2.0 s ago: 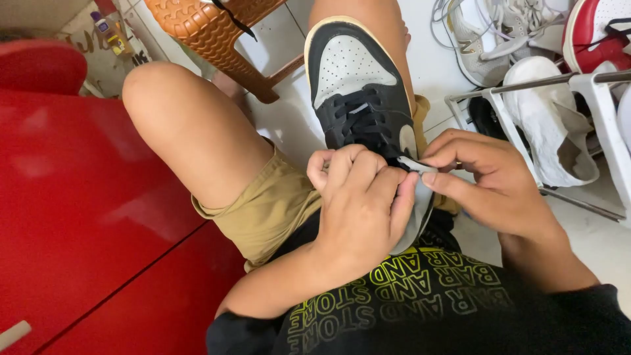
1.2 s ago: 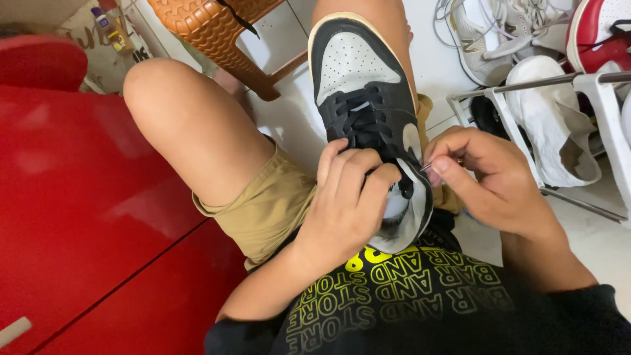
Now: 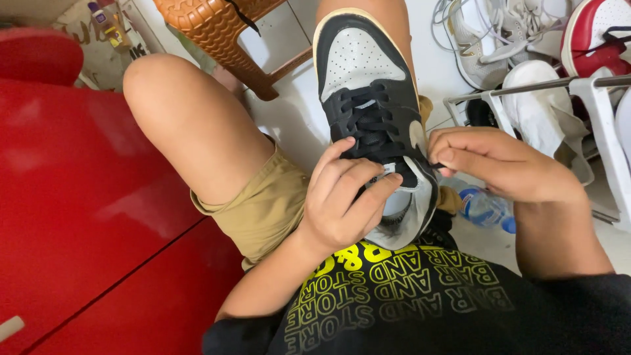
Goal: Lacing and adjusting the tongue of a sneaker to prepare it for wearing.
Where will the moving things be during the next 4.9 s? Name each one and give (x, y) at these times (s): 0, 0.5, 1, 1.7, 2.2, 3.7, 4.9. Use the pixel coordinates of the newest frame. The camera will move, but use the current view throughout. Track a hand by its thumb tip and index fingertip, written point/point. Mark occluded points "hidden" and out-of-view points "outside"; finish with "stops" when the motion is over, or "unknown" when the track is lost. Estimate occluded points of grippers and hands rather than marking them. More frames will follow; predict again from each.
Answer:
black and grey Nike sneaker: (374, 126) (372, 125) (371, 126) (370, 125) (372, 127) outside outside
left hand: (386, 178)/(396, 177) (384, 176)/(376, 182) (384, 212)/(334, 151) (389, 209)/(356, 165) (379, 207)/(377, 206) outside outside
right hand: (441, 155)/(448, 180) (411, 199)/(425, 171) (420, 203)/(467, 173) (433, 163)/(435, 164) (416, 169)/(439, 119) unknown

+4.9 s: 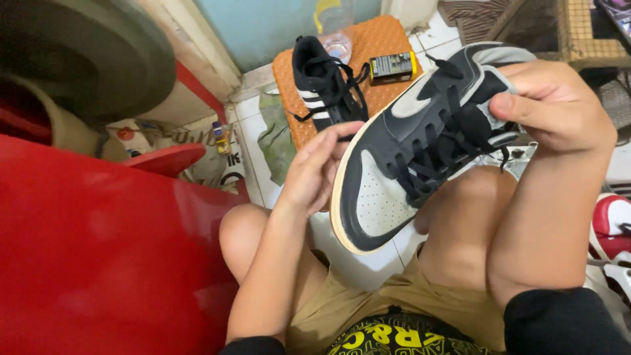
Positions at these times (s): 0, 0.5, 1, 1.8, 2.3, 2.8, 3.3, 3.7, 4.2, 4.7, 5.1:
black and grey Nike sneaker: (426, 140) (433, 163) (434, 155) (437, 162) (436, 163) (435, 155) (437, 102) (431, 82) stops
left hand: (334, 133)/(361, 127) (386, 161)/(414, 162) (381, 157)/(411, 160) (385, 151)/(416, 157) (388, 145)/(425, 147) (382, 134)/(422, 141) (351, 127)/(353, 96) (341, 88)/(362, 77) (344, 89)/(363, 79) (348, 92)/(365, 85) (351, 91)/(366, 84)
right hand: (496, 102)/(497, 124) (453, 120)/(448, 147) (480, 132)/(465, 138) (480, 144)/(458, 153) (473, 141)/(451, 151) (474, 130)/(456, 139) (497, 95)/(480, 84) (494, 78)/(480, 66) (487, 74)/(472, 70) stops

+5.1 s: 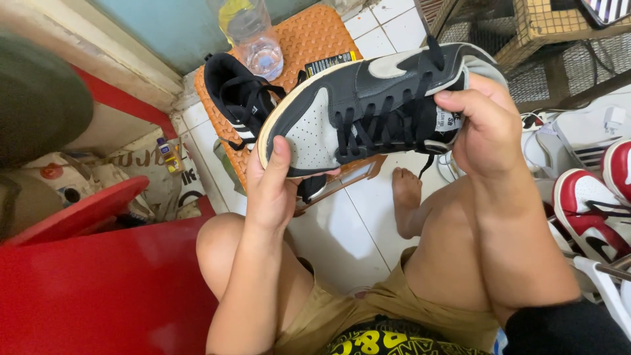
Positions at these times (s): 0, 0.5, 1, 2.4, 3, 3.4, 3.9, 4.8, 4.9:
right hand: (444, 96)/(426, 90) (437, 97)/(415, 84) (421, 111)/(398, 97) (401, 112)/(404, 90) (404, 113)/(404, 93) (415, 116)/(412, 100) (430, 106)/(412, 95) (429, 107)/(411, 93) (424, 109)/(410, 94)

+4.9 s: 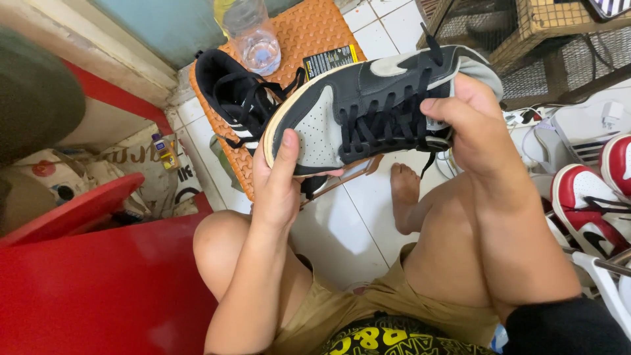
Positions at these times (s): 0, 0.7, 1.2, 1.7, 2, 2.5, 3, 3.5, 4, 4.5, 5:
black and grey Nike sneaker: (383, 107) (383, 108) (382, 105) (370, 102) (367, 104) (364, 110) stops
left hand: (294, 131)/(309, 107) (298, 132)/(308, 107) (299, 135)/(304, 113) (301, 141)/(301, 119) (305, 145)/(301, 123) (305, 151)/(302, 127) (300, 148)/(302, 123) (306, 147)/(306, 121) stops
right hand: (426, 104)/(412, 89) (391, 128)/(404, 92) (433, 91)/(442, 105) (400, 125)/(407, 108) (409, 115)/(412, 125) (406, 106)/(410, 118) (421, 128)/(402, 117) (406, 122)/(392, 115) (418, 129)/(390, 120) (409, 124)/(415, 124) (412, 129)/(416, 123)

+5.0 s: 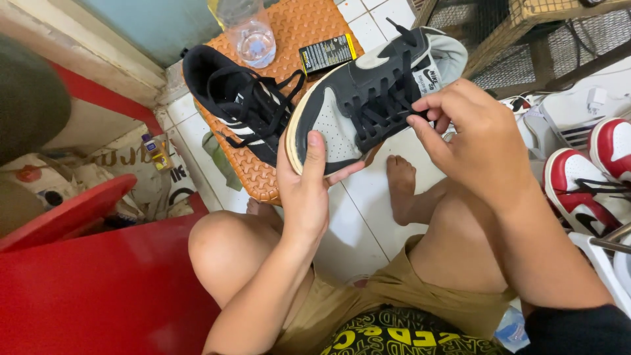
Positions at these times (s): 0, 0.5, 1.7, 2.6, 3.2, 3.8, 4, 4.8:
black and grey Nike sneaker: (372, 100) (370, 100) (385, 124) (414, 278) (373, 285) (374, 301) (375, 299) (365, 293)
left hand: (313, 133)/(311, 109) (310, 132)/(311, 110) (311, 133)/(315, 118) (391, 247)/(351, 206) (415, 335)/(423, 317) (391, 341)/(385, 321) (391, 343)/(383, 320) (372, 335)/(370, 316)
right hand: (415, 117)/(419, 110) (409, 118)/(417, 105) (460, 106)/(461, 96) (450, 282)/(474, 244) (434, 294)/(436, 259) (427, 323)/(423, 297) (425, 326)/(417, 298) (423, 317)/(413, 288)

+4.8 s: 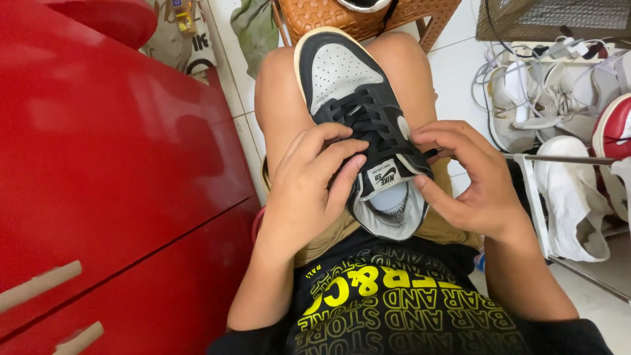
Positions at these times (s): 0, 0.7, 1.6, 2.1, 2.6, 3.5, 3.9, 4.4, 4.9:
black and grey Nike sneaker: (363, 126) (354, 128) (353, 127) (353, 129) (354, 132) (376, 110) (374, 111) (362, 120) (366, 118)
left hand: (359, 158)/(363, 144) (348, 190)/(330, 175) (332, 193)/(314, 178) (329, 196)/(319, 188) (323, 198)/(323, 188) (340, 159)/(327, 184) (340, 157)/(326, 190) (348, 173)/(337, 170) (376, 144)/(379, 137)
right hand: (417, 173)/(416, 140) (394, 171)/(384, 163) (395, 172)/(411, 169) (395, 191)/(406, 177) (390, 175)/(394, 175) (436, 141)/(452, 165) (452, 134)/(466, 164) (486, 110)/(467, 152) (399, 171)/(403, 148)

